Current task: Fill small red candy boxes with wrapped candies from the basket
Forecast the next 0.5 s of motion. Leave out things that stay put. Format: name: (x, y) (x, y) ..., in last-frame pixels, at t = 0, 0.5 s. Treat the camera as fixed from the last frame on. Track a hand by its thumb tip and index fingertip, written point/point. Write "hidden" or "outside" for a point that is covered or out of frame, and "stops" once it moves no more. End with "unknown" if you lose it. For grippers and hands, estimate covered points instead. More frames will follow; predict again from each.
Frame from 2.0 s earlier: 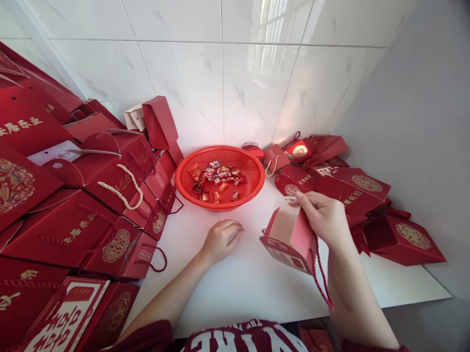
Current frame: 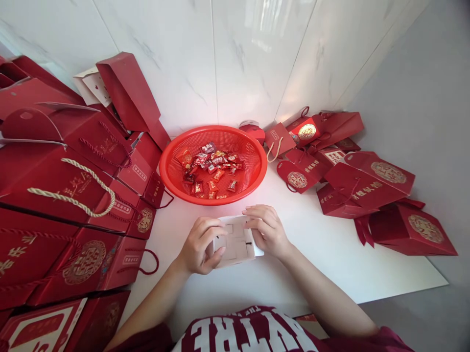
small red candy box with white interior: (235, 242) (239, 251)
left hand: (221, 247)/(226, 236) (236, 282)/(245, 237)
right hand: (254, 224)/(244, 226) (255, 226)/(242, 213)

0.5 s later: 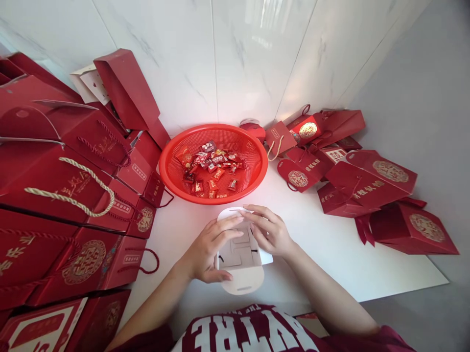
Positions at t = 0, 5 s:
small red candy box with white interior: (239, 250) (228, 243)
left hand: (236, 282)/(245, 236) (218, 223)/(220, 220)

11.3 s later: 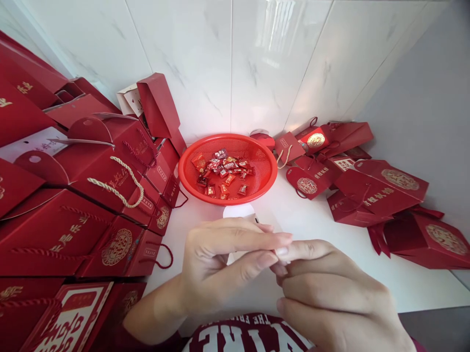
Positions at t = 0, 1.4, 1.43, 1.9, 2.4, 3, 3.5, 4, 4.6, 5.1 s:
small red candy box with white interior: (239, 213) (239, 213) (239, 213) (239, 213) (257, 255) (250, 248) (243, 233) (242, 233) (238, 235) (240, 237)
left hand: (284, 258)/(309, 243) (279, 254)/(298, 244) (281, 257)/(298, 243) (208, 200)/(217, 217) (254, 223)/(244, 229) (251, 275)/(253, 226) (243, 257)/(229, 207) (241, 253)/(232, 215) (238, 264)/(228, 217) (237, 267)/(228, 218)
right hand: (251, 345)/(278, 333) (265, 319)/(275, 307) (265, 320)/(276, 307) (260, 264)/(272, 265) (283, 230)/(277, 232) (257, 271)/(245, 216) (244, 258)/(240, 213) (259, 233)/(248, 214) (224, 173)/(217, 178) (213, 180)/(206, 171)

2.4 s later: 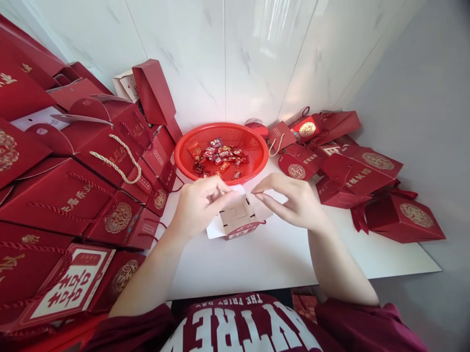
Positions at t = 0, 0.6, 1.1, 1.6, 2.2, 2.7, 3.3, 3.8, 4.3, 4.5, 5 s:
small red candy box with white interior: (238, 216) (237, 222) (232, 210) (231, 210) (229, 213) (230, 215) (228, 209) (227, 206) (226, 209) (223, 209) (226, 211)
red wrapped candy with white label: hidden hidden hidden hidden hidden (203, 159) (233, 162) (255, 157) (227, 196) (218, 209) (226, 212)
left hand: (237, 192)/(229, 199) (238, 245)/(241, 203) (232, 231)/(220, 189) (230, 228)/(223, 196) (228, 239)/(220, 199) (227, 242)/(220, 200) (227, 234)/(216, 194) (226, 230)/(217, 193) (226, 224)/(217, 195) (226, 226)/(217, 195) (228, 231)/(221, 196)
right hand: (262, 197)/(256, 199) (244, 243)/(234, 195) (233, 232)/(230, 192) (245, 207)/(236, 192) (217, 160)/(211, 165) (208, 167)/(201, 159) (229, 163)/(222, 152) (249, 157)/(246, 145) unknown

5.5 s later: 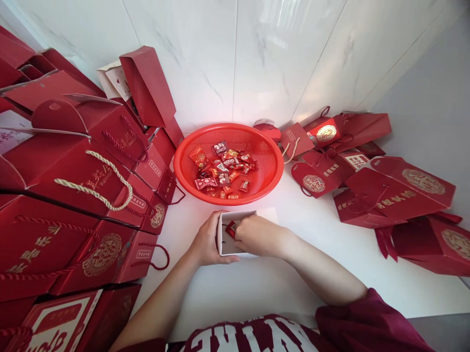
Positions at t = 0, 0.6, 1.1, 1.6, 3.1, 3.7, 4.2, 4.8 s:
red wrapped candy with white dots: (206, 183) (206, 183) (206, 183) (200, 182) (243, 198) (233, 229) (232, 244) (230, 233)
right hand: (239, 242)/(241, 242) (238, 236)/(239, 236) (234, 238)/(229, 244) (207, 179)/(208, 184) (247, 210)/(242, 195) (237, 233)/(233, 233) (230, 232)/(235, 237) (243, 234)/(238, 236)

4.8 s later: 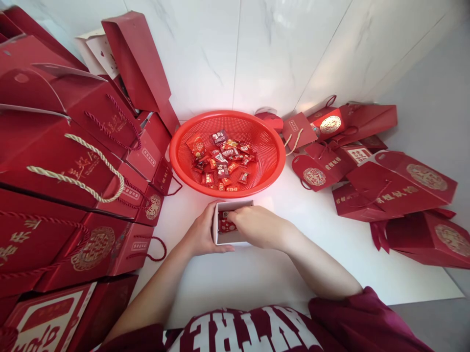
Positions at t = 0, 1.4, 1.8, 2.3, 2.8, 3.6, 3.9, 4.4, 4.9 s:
small red and silver wrapped candy: (243, 177) (243, 177) (240, 180) (239, 188) (257, 192) (257, 197) (267, 182) (261, 185) (248, 199)
right hand: (241, 227)/(236, 229) (252, 170)/(241, 172) (244, 189)/(242, 190) (240, 191)/(232, 192) (262, 201)/(246, 174) (258, 204)/(254, 197) (269, 186)/(262, 177) (258, 193)/(253, 169) (250, 202)/(247, 186)

